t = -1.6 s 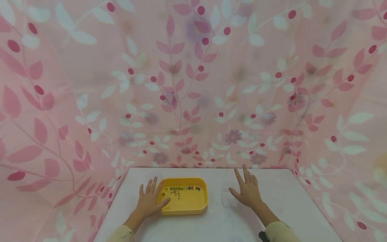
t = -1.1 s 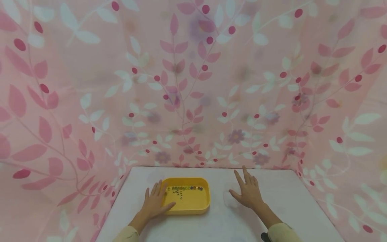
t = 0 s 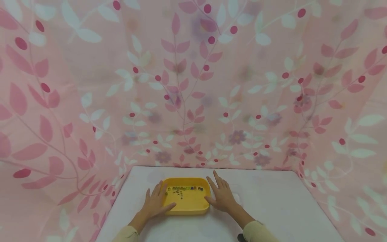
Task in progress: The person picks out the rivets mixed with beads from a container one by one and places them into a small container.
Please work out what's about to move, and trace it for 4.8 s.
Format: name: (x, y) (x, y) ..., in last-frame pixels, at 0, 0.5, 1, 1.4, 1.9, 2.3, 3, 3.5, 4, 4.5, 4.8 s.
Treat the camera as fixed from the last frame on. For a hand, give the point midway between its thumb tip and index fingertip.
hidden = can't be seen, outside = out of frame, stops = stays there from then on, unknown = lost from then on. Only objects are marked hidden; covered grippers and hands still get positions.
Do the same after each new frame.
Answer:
right hand: (205, 188) (201, 191) (190, 191) (185, 191) (180, 196) (178, 197) (179, 199) (179, 200) (179, 201) stops

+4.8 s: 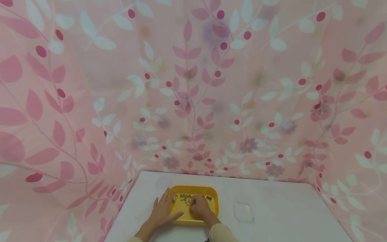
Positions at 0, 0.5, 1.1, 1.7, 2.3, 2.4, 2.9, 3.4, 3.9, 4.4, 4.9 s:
small metal rivet: (190, 205) (190, 205) (190, 199) (191, 198) (194, 197) (195, 196) (198, 196) (206, 194) (213, 193) (223, 194) (233, 194)
right hand: (190, 209) (190, 208) (188, 201) (190, 200) (192, 199) (193, 198) (197, 197) (204, 195) (213, 194) (222, 195) (232, 195)

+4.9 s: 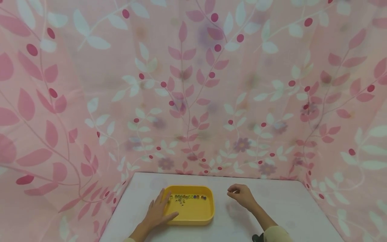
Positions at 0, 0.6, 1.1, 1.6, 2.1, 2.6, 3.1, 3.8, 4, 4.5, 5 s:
small metal rivet: (227, 193) (237, 196) (238, 197) (238, 199) (238, 200) (236, 208) stops
right hand: (227, 194) (236, 197) (238, 198) (238, 200) (238, 200) (238, 201) (238, 199) (228, 187) (226, 186) (220, 188) (215, 188)

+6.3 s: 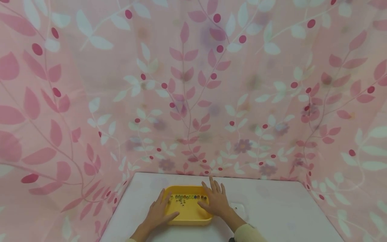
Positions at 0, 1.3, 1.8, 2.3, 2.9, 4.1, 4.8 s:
right hand: (199, 193) (189, 197) (186, 198) (183, 200) (182, 203) stops

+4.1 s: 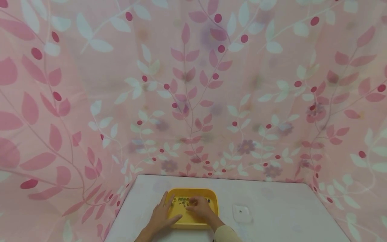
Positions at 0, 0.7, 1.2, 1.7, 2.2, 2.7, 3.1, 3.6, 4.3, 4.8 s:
small metal rivet: (188, 204) hidden hidden hidden hidden (187, 207) (187, 207) (186, 204) (188, 198) (189, 195)
right hand: (186, 205) (186, 207) (185, 208) (185, 209) (185, 209) (186, 209) (186, 209) (185, 206) (186, 200) (187, 197)

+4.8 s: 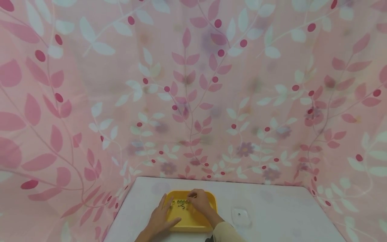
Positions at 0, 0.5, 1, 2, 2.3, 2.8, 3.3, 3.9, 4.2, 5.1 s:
small metal rivet: (188, 197) (189, 196) (192, 195) (204, 196) (210, 195) (219, 196) (224, 199) (229, 199) (232, 198) (243, 201)
right hand: (186, 199) (188, 198) (191, 197) (203, 196) (209, 195) (218, 196) (223, 198) (228, 200) (231, 199) (243, 202)

